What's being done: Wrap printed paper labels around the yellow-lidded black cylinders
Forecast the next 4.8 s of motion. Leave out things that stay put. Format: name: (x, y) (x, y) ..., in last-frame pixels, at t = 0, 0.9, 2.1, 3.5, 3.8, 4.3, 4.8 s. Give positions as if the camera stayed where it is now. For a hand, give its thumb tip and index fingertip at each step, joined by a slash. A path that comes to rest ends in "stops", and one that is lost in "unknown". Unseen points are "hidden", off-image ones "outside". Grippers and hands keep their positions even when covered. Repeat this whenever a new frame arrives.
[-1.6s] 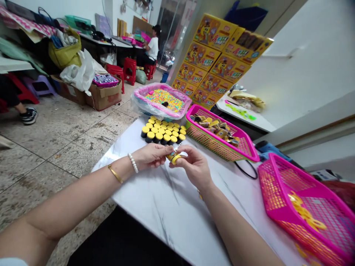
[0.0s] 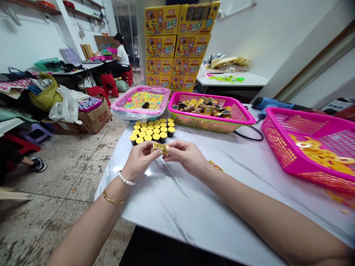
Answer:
yellow-lidded black cylinder with printed label: (160, 149) (161, 152) (162, 158) (159, 151) (160, 152) (161, 152) (162, 155)
left hand: (165, 150)/(161, 148) (165, 156)/(163, 147) (161, 142)/(162, 160) (158, 140)/(158, 154) (163, 148)/(160, 154) (162, 145)/(160, 153) (166, 148)/(161, 152)
right hand: (165, 148)/(166, 150) (168, 151)/(170, 151) (165, 161)/(164, 153) (160, 161)/(165, 149) (160, 160)/(164, 154) (163, 155)/(164, 150) (168, 155)/(167, 159)

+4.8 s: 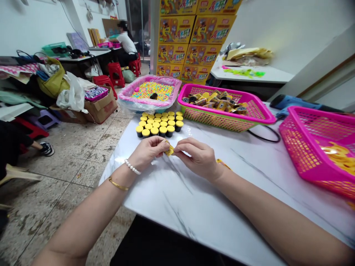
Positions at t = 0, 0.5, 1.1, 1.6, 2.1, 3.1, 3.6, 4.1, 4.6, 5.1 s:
left hand: (174, 143)/(168, 146) (172, 147)/(167, 150) (171, 145)/(170, 154) (178, 151)/(176, 155) (177, 151)/(174, 155) (160, 129)/(160, 139) (168, 139)/(162, 145) (167, 135)/(164, 139) (164, 137)/(160, 139) (169, 141)/(163, 142)
right hand: (175, 150)/(174, 154) (173, 149)/(171, 142) (175, 150)/(172, 142) (223, 150)/(219, 147) (221, 166)/(219, 167) (171, 137)/(167, 140) (164, 138)/(163, 142) (173, 133)/(170, 145) (163, 141)/(163, 147) (174, 136)/(171, 129)

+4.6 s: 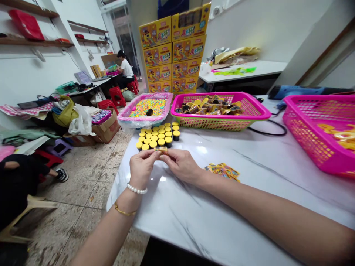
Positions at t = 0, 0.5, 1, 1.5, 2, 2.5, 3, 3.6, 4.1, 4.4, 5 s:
yellow printed label: (162, 150) (163, 156) (158, 151) (157, 150) (155, 151) (157, 151) (157, 152) (156, 153) (159, 151) (156, 157) (158, 156)
yellow-lidded black cylinder: (169, 141) (170, 142) (175, 137) (165, 146) (164, 148) (164, 146) (164, 151) (163, 153) (164, 150) (159, 156) (159, 157)
left hand: (161, 151)/(158, 153) (165, 153)/(162, 155) (153, 150)/(155, 150) (152, 150)/(152, 150) (151, 148)/(152, 149) (153, 149)/(154, 149) (153, 149)/(153, 150) (154, 147)/(152, 152) (156, 148)/(158, 144) (164, 158)/(164, 153) (165, 158)/(165, 153)
right hand: (161, 154)/(163, 160) (174, 147)/(169, 140) (173, 140)/(175, 135) (167, 142)/(171, 142) (166, 149)/(172, 147) (166, 141)/(171, 144) (168, 151)/(173, 149) (166, 154)/(170, 150) (166, 152)/(169, 146) (163, 160)/(159, 153) (164, 162)/(164, 154)

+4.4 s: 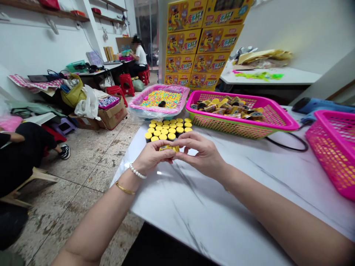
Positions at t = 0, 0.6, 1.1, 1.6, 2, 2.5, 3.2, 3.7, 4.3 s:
yellow printed label: (168, 149) (170, 149) (172, 153) (173, 158) (174, 158) hidden hidden hidden hidden
yellow-lidded black cylinder: (172, 149) (173, 149) (175, 153) (174, 158) (176, 159) hidden hidden hidden hidden
left hand: (178, 152)/(176, 147) (179, 152)/(178, 147) (173, 140)/(174, 150) (175, 140)/(175, 161) (176, 142)/(176, 160) (183, 153)/(181, 158) (176, 146)/(173, 150) (177, 152)/(173, 150) (175, 151)/(172, 149)
right hand: (175, 153)/(172, 146) (175, 156)/(177, 148) (177, 156)/(174, 147) (178, 159)/(180, 154) (175, 161)/(177, 161) (224, 156)/(223, 156) (175, 149)/(172, 150) (177, 150)/(175, 149) (172, 154)/(176, 156)

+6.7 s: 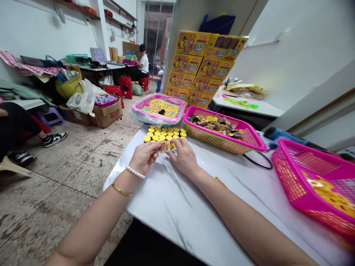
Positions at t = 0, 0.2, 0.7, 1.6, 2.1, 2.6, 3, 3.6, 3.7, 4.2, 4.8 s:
yellow printed label: (165, 147) (164, 145) (165, 146) (167, 148) (170, 149) (172, 154) (172, 158) (169, 151) (168, 153) (170, 159) (170, 159)
yellow-lidded black cylinder: (172, 146) (173, 144) (181, 144) (178, 148) (178, 150) (177, 154) (177, 158) (173, 151) (172, 153) (173, 159) (172, 161)
left hand: (164, 143)/(162, 145) (163, 142)/(160, 144) (160, 144)/(160, 144) (163, 144)/(164, 147) (166, 145)/(162, 147) (176, 152)/(176, 153) (177, 153)/(175, 159) (179, 157)/(175, 148) (179, 158)/(175, 149) (175, 147)/(172, 154) (172, 147)/(172, 162)
right hand: (168, 149)/(168, 144) (172, 149)/(172, 147) (180, 149)/(179, 140) (179, 151)/(177, 146) (179, 153)/(177, 147) (180, 158)/(175, 148) (178, 155)/(175, 152) (174, 159)/(177, 151) (175, 159)/(177, 151) (178, 159)/(173, 151) (175, 162)/(175, 159)

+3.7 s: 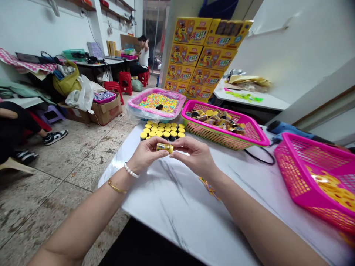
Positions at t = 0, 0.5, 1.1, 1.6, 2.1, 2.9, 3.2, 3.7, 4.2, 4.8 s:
yellow printed label: (163, 148) (166, 154) (165, 155) hidden hidden hidden hidden hidden hidden hidden
yellow-lidded black cylinder: (167, 149) (169, 154) (167, 156) hidden hidden hidden hidden hidden hidden hidden
yellow printed label: hidden hidden hidden hidden (212, 180) (167, 148) (171, 151) (172, 145) (169, 148) (170, 151)
left hand: (174, 153)/(170, 144) (169, 142)/(168, 149) (168, 142)/(168, 158) (167, 143)/(169, 153) (180, 155)/(173, 162) (171, 151)/(164, 155) (173, 148)/(164, 154) (167, 139)/(165, 148) (170, 145)/(165, 149) (169, 148)/(167, 150)
right hand: (169, 154)/(173, 146) (173, 154)/(168, 146) (170, 158)/(171, 154) (221, 113)/(229, 101) (211, 180)/(214, 183) (169, 150)/(168, 145) (168, 146)/(171, 155) (177, 138)/(175, 152) (172, 142)/(173, 150) (182, 139)/(183, 138)

